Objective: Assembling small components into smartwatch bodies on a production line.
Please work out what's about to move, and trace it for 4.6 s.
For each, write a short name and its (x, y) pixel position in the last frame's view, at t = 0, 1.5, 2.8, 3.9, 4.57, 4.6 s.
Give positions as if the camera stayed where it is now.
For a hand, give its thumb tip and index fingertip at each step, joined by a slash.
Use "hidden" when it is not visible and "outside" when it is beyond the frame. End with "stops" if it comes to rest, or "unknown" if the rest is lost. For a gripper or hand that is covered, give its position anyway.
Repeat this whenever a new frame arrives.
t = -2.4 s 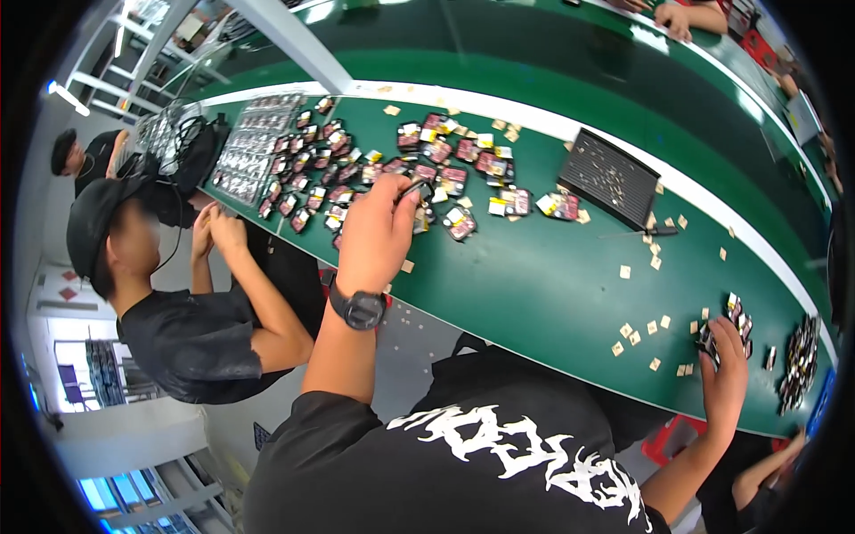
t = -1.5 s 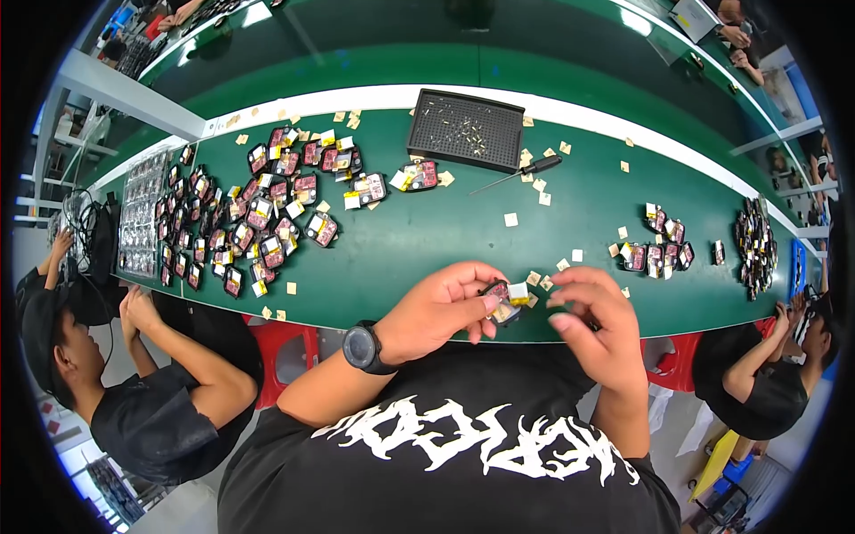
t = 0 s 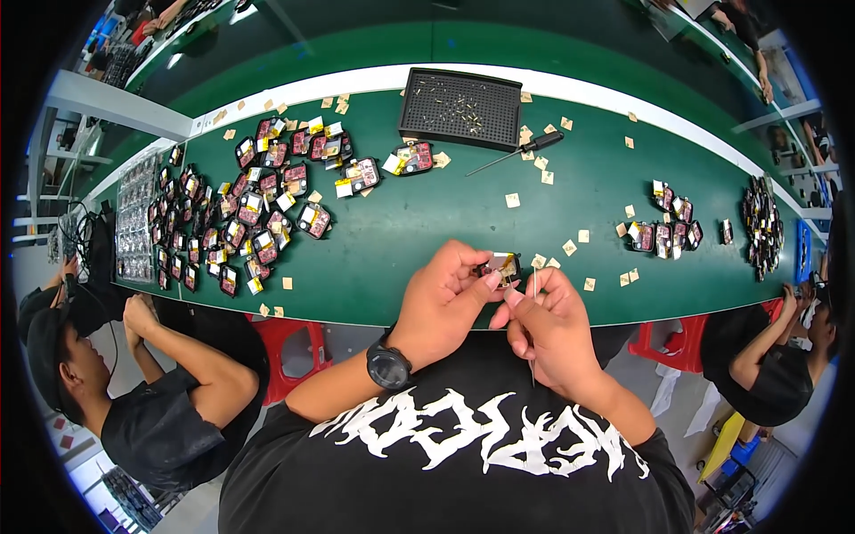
black smartwatch body with red circuit board: (500, 268) (500, 275) (496, 271) (503, 288) stops
left hand: (490, 279)/(487, 261) (495, 281)/(488, 267) (491, 283)/(491, 269) (501, 302)/(514, 277) (488, 311)/(519, 276) (488, 311)/(520, 276)
right hand: (515, 291)/(527, 295) (519, 289)/(528, 280) (513, 289)/(515, 275) (519, 291)/(516, 294) (568, 303)/(579, 338) (566, 307)/(580, 341)

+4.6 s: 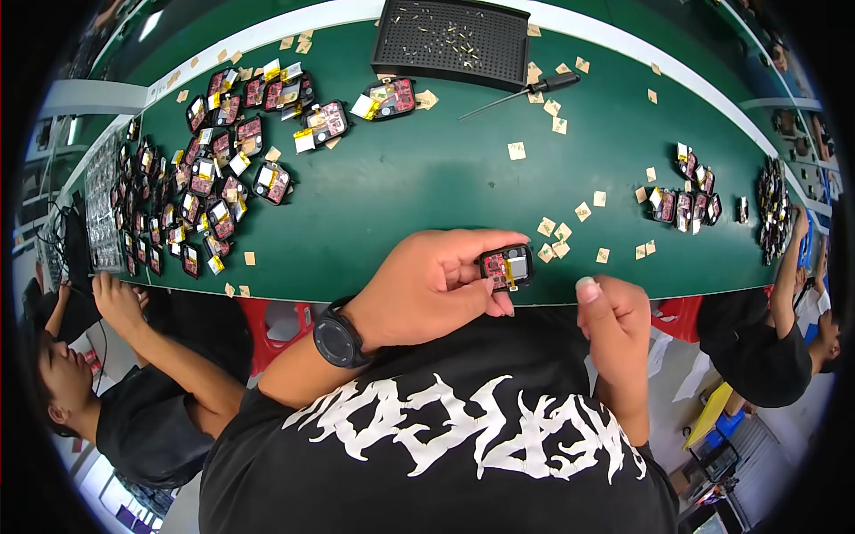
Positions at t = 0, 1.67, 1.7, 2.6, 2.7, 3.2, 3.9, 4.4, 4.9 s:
black smartwatch body with red circuit board: (506, 266) (498, 241) (498, 241) (491, 235) (492, 237) (493, 238) (474, 235) (475, 234) (491, 247)
metal tweezers: hidden (546, 302) (546, 302) (538, 304) (533, 310) hidden hidden hidden (580, 301)
left hand: (485, 286)/(523, 243) (504, 292)/(509, 207) (505, 292)/(510, 208) (502, 283)/(505, 200) (503, 284)/(505, 203) (492, 264)/(504, 208) (473, 250)/(482, 202) (477, 253)/(476, 197) (476, 265)/(499, 212)
right hand: (578, 284)/(590, 322) (527, 308)/(539, 293) (530, 308)/(541, 294) (518, 291)/(525, 268) (519, 292)/(523, 273) (642, 321)/(639, 306) (667, 349)/(667, 345) (676, 336)/(673, 330) (596, 316)/(608, 302)

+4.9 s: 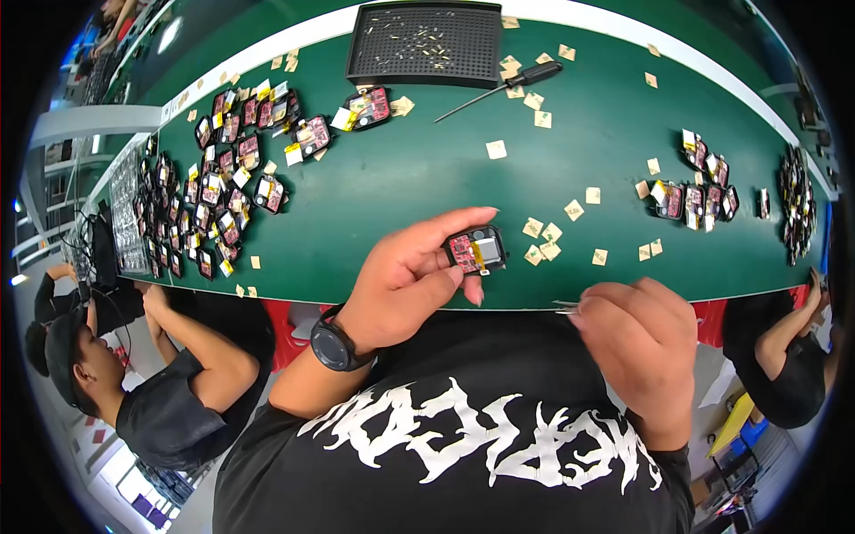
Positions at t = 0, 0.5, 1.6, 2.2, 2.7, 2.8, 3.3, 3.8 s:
metal tweezers: (568, 307) (522, 282) (493, 297) (492, 297) (494, 293) (494, 294) (533, 302) (496, 290)
left hand: (460, 268)/(486, 213) (460, 276)/(494, 215) (457, 289)/(500, 223) (460, 289)/(501, 229) (465, 282)/(505, 220) (466, 284)/(506, 223) (481, 277)/(502, 228) (460, 278)/(498, 224)
right hand: (588, 324)/(596, 310) (560, 308)/(548, 271) (525, 311)/(511, 277) (529, 319)/(516, 292) (526, 313)/(516, 283) (530, 321)/(507, 280) (567, 331)/(555, 288) (532, 321)/(521, 279)

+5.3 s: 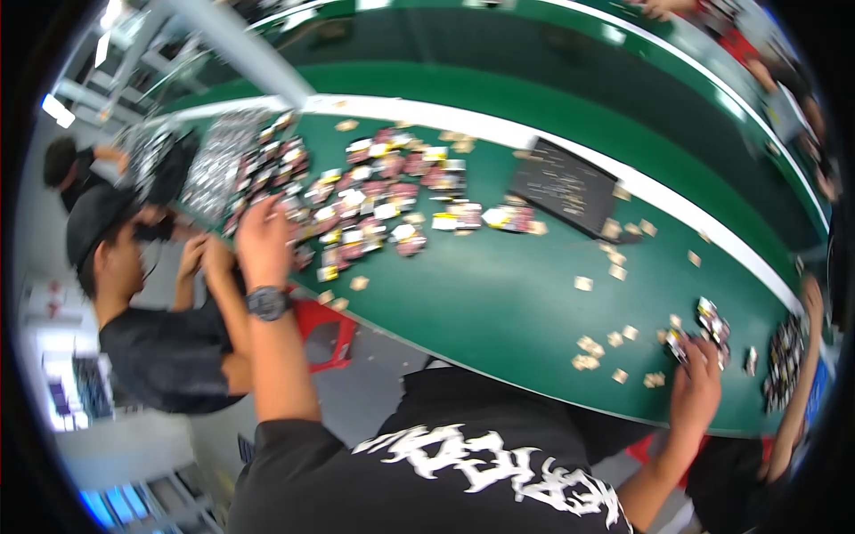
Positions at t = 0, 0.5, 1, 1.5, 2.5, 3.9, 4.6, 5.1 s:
black smartwatch body with red circuit board: (680, 347) (691, 349) (708, 351) stops
black smartwatch body with red circuit board: hidden (317, 190) (583, 343) (573, 349) (566, 354) (568, 348) (562, 358) (571, 366)
left hand: (279, 209)/(277, 200) (326, 192)/(313, 174) (581, 351)/(596, 331) (563, 352)/(577, 333) (564, 351)/(577, 339) (563, 357)/(568, 346) (554, 372)/(569, 351) (558, 376)/(582, 358)
right hand: (688, 371)/(688, 343) (682, 375)/(689, 369) (606, 396)/(616, 387) (586, 383)/(593, 385) (574, 383)/(586, 385) (576, 361)/(576, 354) (570, 362)/(573, 362) (573, 371)/(580, 373)

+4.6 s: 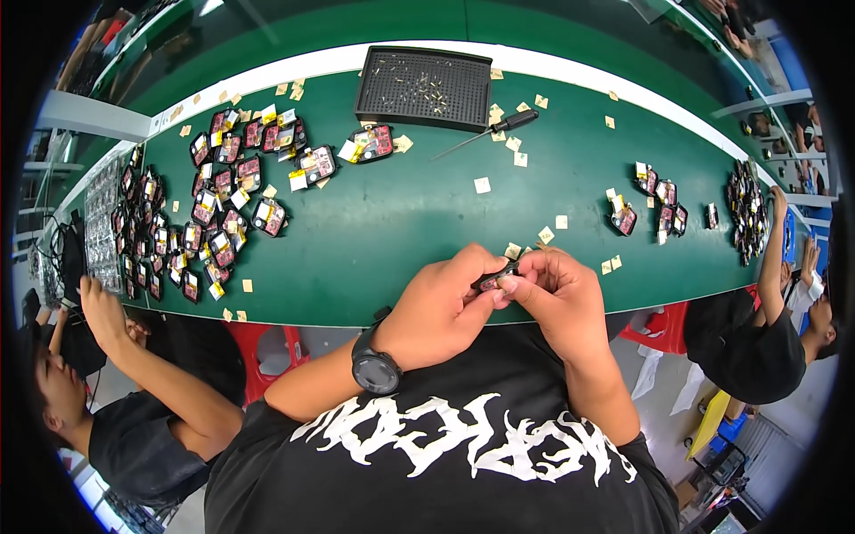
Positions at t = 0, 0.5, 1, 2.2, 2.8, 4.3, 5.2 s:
black smartwatch body with red circuit board: (496, 278) (509, 283) (507, 285) (507, 288) (509, 294) (508, 300) (501, 282)
metal tweezers: hidden hidden hidden (566, 332) (522, 310) (517, 314) (601, 288)
left hand: (492, 296)/(501, 267) (498, 300)/(519, 270) (485, 301)/(518, 263) (472, 307)/(521, 260) (473, 309)/(523, 266) (469, 312)/(531, 273) (493, 292)/(514, 262)
right hand: (506, 279)/(511, 278) (514, 287)/(525, 287) (519, 287)/(515, 284) (544, 334)/(546, 317) (544, 323)/(544, 303) (536, 324)/(536, 309) (600, 293)/(611, 286)

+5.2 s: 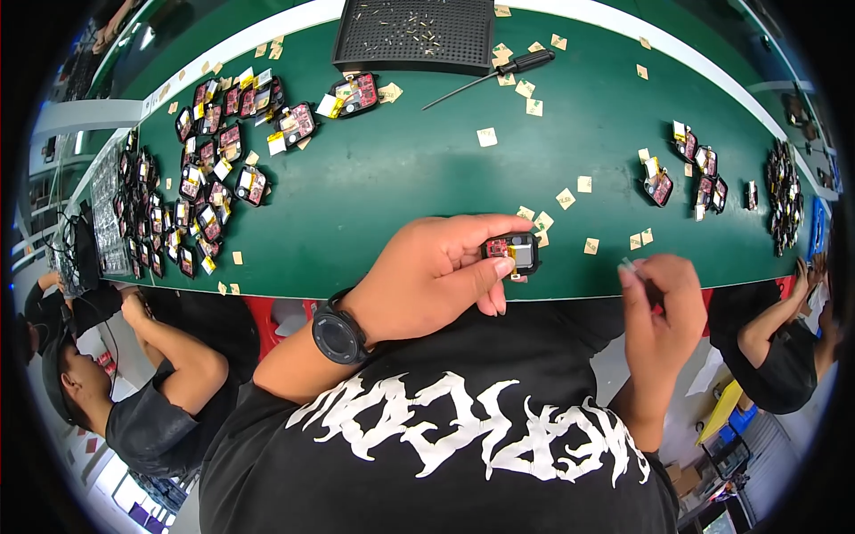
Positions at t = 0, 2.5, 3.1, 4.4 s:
black smartwatch body with red circuit board: (510, 252) (489, 326) (690, 221) hidden
black smartwatch body with red circuit board: hidden hidden (323, 207) (497, 223)
metal tweezers: (628, 267) (570, 346) hidden (558, 262)
left hand: (500, 264)/(527, 229) (455, 340)/(509, 282) (325, 227)/(313, 200) (503, 248)/(516, 197)
right hand: (626, 272)/(641, 266) (574, 344)/(588, 338) (683, 213)/(696, 190) (550, 274)/(555, 250)

